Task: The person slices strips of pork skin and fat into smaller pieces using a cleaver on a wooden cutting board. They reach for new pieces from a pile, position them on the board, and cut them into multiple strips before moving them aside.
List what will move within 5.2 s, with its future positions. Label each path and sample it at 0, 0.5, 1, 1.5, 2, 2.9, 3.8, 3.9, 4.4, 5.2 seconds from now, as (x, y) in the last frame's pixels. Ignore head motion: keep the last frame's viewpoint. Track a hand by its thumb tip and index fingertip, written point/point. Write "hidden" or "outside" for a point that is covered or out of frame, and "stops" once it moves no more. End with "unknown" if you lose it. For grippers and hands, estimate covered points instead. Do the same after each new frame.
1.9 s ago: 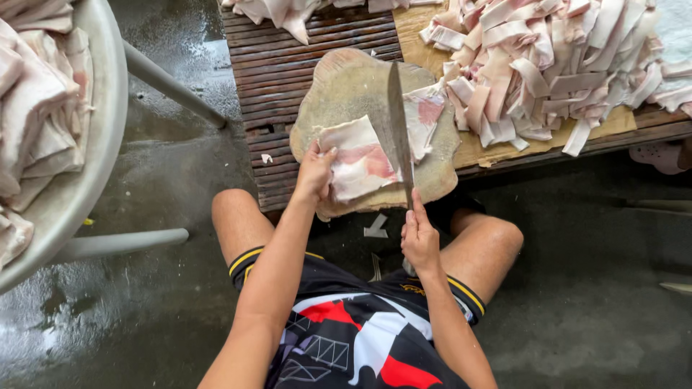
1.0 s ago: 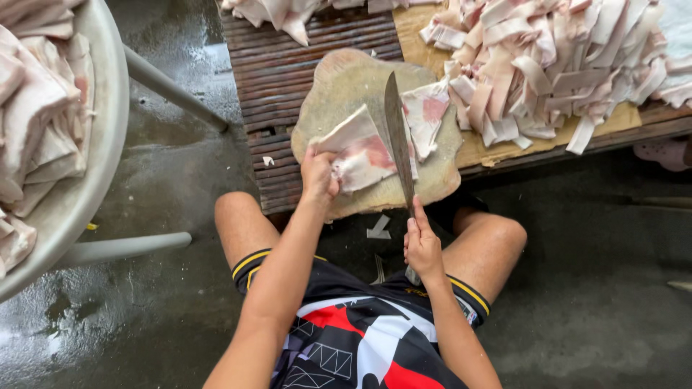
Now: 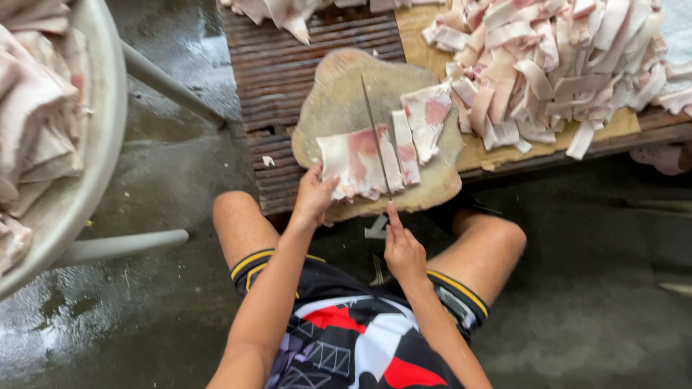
long steel cleaver: (379, 155) (419, 122) (390, 142) (370, 150) (390, 143) (377, 155) (386, 155) (388, 154) (371, 153) (388, 139)
rectangular pork skin piece: (357, 163) (359, 163) (350, 158) (349, 166) (351, 170) (343, 164) (352, 169) stops
left hand: (339, 174)/(338, 161) (338, 176)/(334, 161) (332, 175)/(332, 164) (334, 170)/(333, 168) (330, 171)/(328, 167) (327, 166)/(327, 164) (336, 155)/(334, 158) (333, 154)/(333, 155) (335, 178)/(335, 175) (344, 180)/(339, 177)
right hand: (390, 231)/(393, 205) (430, 227)/(440, 191) (404, 224)/(406, 199) (381, 220)/(385, 193) (415, 236)/(401, 217) (388, 227)/(394, 201) (402, 221)/(408, 196) (402, 224)/(407, 196) (388, 228)/(392, 200) (401, 215)/(406, 187)

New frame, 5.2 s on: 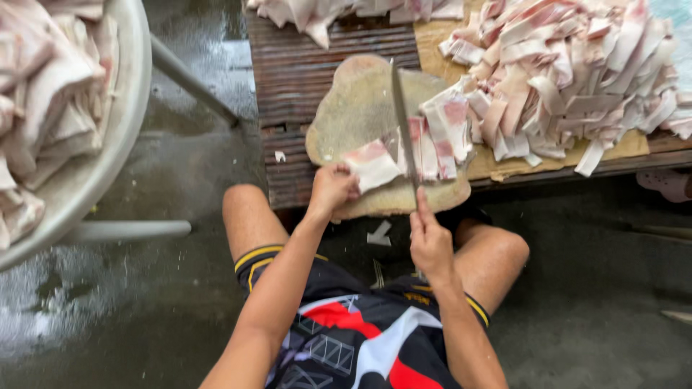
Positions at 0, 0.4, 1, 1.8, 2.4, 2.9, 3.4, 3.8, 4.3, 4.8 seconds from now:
long steel cleaver: (407, 140) (404, 136) (494, 123) (481, 145) (494, 153) (386, 165) (401, 157) (398, 156) (407, 151) (382, 151)
rectangular pork skin piece: (370, 166) (371, 165) (364, 168) (422, 153) (402, 155) hidden hidden hidden hidden hidden
triangular pork skin piece: (451, 113) (451, 113) (451, 113) (451, 113) (455, 61) (341, 168) (373, 169) (372, 163) (363, 160) (360, 170)
left hand: (357, 178)/(352, 174) (355, 174)/(351, 171) (345, 174)/(345, 178) (422, 125)/(421, 117) (456, 87)/(457, 71) (341, 162)/(347, 145) (358, 190)/(333, 178) (355, 185)/(335, 168) (333, 163)/(337, 157) (334, 167)/(329, 160)
right hand: (414, 216)/(420, 189) (408, 239)/(421, 221) (435, 250)/(460, 228) (451, 224)/(476, 199) (458, 220)/(487, 197) (405, 235)/(412, 207) (413, 222)/(423, 196) (411, 213)/(416, 189) (416, 229)/(425, 200) (403, 239)/(408, 212)

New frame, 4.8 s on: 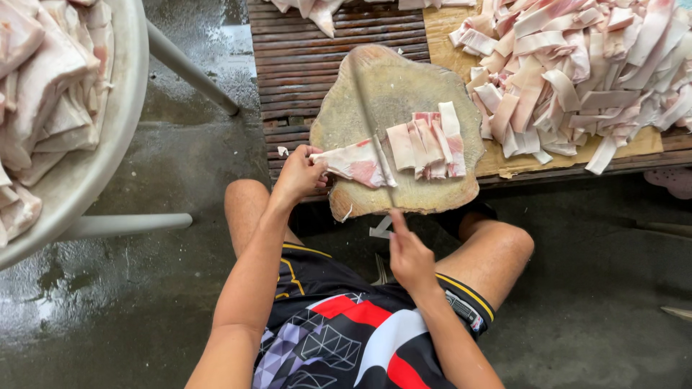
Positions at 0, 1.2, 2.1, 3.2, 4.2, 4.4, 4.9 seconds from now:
long steel cleaver: (375, 146) (386, 155) (389, 149) (382, 131) (355, 154) (381, 162) (352, 142)
triangular pork skin piece: (354, 163) (342, 157) (357, 154) (362, 180) (362, 179) (357, 184) (354, 182)
left hand: (326, 160)/(321, 153) (326, 151)/(330, 146) (341, 153)/(342, 152) (350, 182)/(352, 180) (351, 168)/(344, 171) (345, 174)/(343, 170) (345, 190)/(344, 179)
right hand: (397, 236)/(402, 210) (395, 227)/(400, 200) (395, 226)/(406, 199) (392, 233)/(404, 202) (377, 234)/(382, 207) (391, 237)/(401, 209) (377, 236)/(381, 210)

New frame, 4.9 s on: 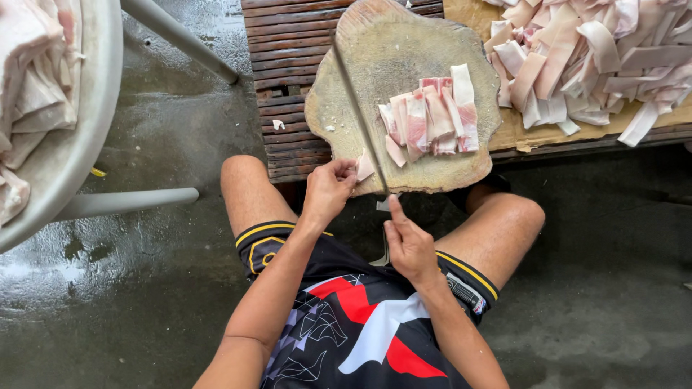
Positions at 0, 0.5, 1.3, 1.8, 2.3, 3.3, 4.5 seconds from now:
long steel cleaver: (362, 124) (410, 115) (418, 114) (465, 115) (514, 129) (472, 122) (652, 28)
small bunch of pork skin strips: (432, 117) (432, 117) (432, 117) (447, 122) (476, 125) (475, 36) hidden
left hand: (355, 176)/(354, 163) (342, 168)/(339, 160) (390, 181)/(373, 154) (396, 153)/(398, 129) (379, 161)/(472, 168) (422, 107)/(428, 82) (445, 121)/(454, 107)
right hand: (389, 225)/(394, 197) (408, 235)/(424, 211) (414, 207)/(430, 176) (442, 195)/(464, 167) (477, 196)/(503, 176) (455, 187)/(475, 164) (593, 116)/(631, 90)

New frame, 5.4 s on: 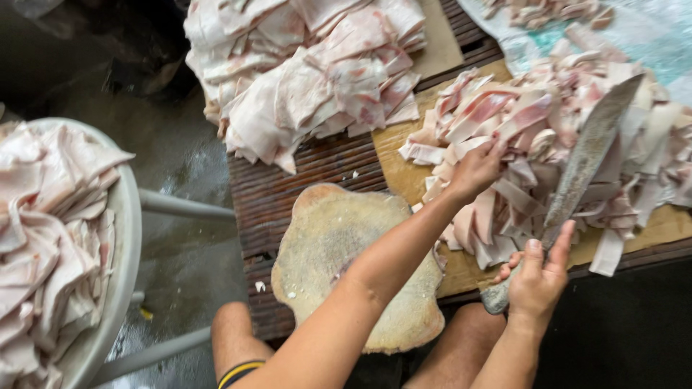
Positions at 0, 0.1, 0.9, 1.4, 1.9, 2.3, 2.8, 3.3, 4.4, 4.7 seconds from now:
long steel cleaver: (578, 173) (576, 180) (358, 144) (334, 120) (350, 131) (364, 151) (340, 174) (373, 178) (387, 193) (398, 202)
handful of pale pork skin sheets: (281, 108) (281, 108) (270, 97) (294, 106) (287, 105) (303, 130) (300, 161) (312, 158) (296, 175) (296, 175)
pork skin slab with pink patch: hidden hidden (295, 53) (295, 53) (295, 53) (295, 53) (295, 53) (295, 53) (349, 72) (347, 68)
left hand: (500, 143)/(501, 144) (495, 148)/(502, 154) (291, 121)/(284, 117) (314, 102)/(286, 80) (303, 103)/(300, 91) (308, 139)/(311, 127) (298, 164)/(299, 153) (321, 122)/(308, 92) (362, 89)/(363, 95) (359, 82)/(360, 84)
right hand: (529, 243)/(568, 220) (520, 256)/(562, 235) (358, 214)/(373, 185) (339, 179)/(349, 153) (349, 196)/(363, 169) (363, 224)/(378, 193) (345, 229)/(357, 201) (371, 237)/(387, 209) (384, 252)/(402, 225) (394, 263)/(412, 236)

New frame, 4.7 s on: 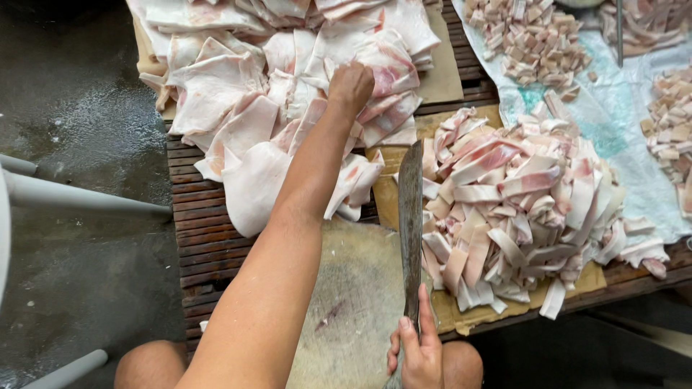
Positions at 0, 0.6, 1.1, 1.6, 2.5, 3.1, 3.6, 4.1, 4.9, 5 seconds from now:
long steel cleaver: (411, 243) (412, 238) (393, 359) (392, 363) (407, 387) outside (369, 384) (366, 380) outside (365, 370)
pork skin slab with pink patch: (386, 67) (396, 137) outside outside outside outside outside outside outside outside
left hand: (364, 76)/(362, 78) (364, 134)/(375, 128) outside/(323, 385) (347, 370)/(351, 320) outside/(281, 365) (287, 366)/(278, 345) (283, 362)/(276, 338) (294, 365)/(287, 342) (299, 351)/(294, 330) (300, 349)/(296, 330)
right hand: (405, 320)/(422, 286) (404, 315)/(424, 281) outside outside outside outside outside outside outside outside

